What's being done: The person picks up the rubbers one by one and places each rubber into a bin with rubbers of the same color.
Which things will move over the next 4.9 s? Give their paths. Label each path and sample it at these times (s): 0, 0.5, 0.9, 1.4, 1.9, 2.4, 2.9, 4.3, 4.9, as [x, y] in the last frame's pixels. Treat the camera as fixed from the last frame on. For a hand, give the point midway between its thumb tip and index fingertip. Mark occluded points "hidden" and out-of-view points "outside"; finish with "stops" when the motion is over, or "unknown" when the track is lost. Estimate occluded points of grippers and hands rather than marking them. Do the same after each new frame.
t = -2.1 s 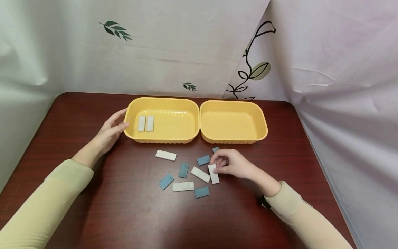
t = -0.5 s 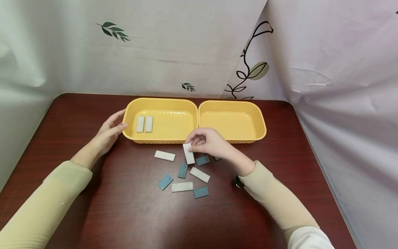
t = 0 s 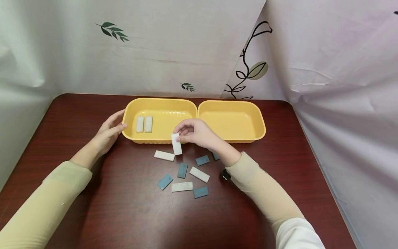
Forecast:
white rectangular rubber: [177, 144] [170, 133] [168, 128] [164, 124] [163, 124] [160, 122] stops
right hand: [171, 137] [166, 126] [166, 119] [161, 117] [159, 116] [156, 115] stops

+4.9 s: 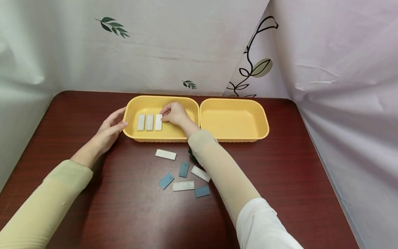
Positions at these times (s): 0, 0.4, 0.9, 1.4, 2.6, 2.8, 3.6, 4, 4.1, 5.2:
right hand: [156, 116] [157, 116] [156, 115] [159, 113] [173, 142] [176, 147] [193, 165] [195, 172] stops

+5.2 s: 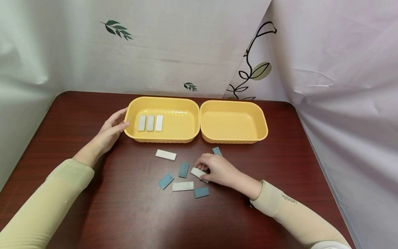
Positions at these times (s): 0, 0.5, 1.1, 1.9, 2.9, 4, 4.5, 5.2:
off-white rectangular rubber: [200, 175] [200, 175] [199, 178] [199, 178] [190, 166] [173, 141] [173, 129] [171, 125]
right hand: [195, 174] [193, 175] [190, 177] [189, 178] [183, 163] [167, 135] [168, 123] [166, 118]

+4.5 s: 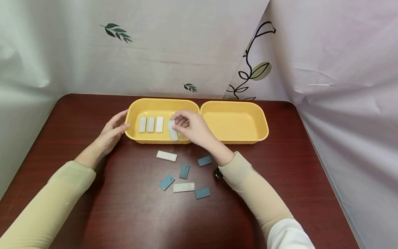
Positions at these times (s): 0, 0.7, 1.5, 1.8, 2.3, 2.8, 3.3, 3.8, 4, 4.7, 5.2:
off-white rectangular rubber: [173, 130] [171, 126] [169, 122] [169, 121] [169, 122] stops
right hand: [168, 124] [167, 119] [166, 114] [166, 113] [166, 115] [166, 116] stops

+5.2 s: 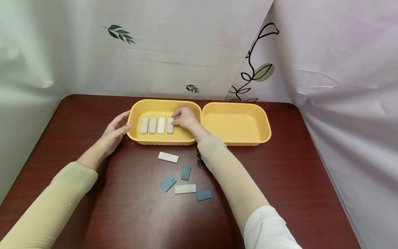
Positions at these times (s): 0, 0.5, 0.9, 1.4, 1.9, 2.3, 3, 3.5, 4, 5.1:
right hand: [168, 120] [168, 121] [168, 121] [168, 121] [168, 121] [166, 122] [166, 122] [166, 120] [168, 115] [173, 145]

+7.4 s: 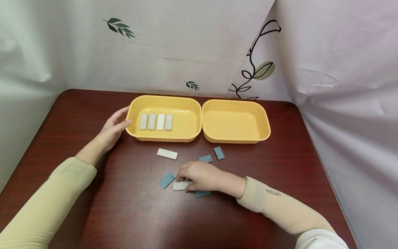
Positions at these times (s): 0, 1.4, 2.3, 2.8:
off-white rectangular rubber: [183, 185] [183, 181] [178, 160] [175, 148]
right hand: [177, 189] [175, 183] [171, 159] [168, 145]

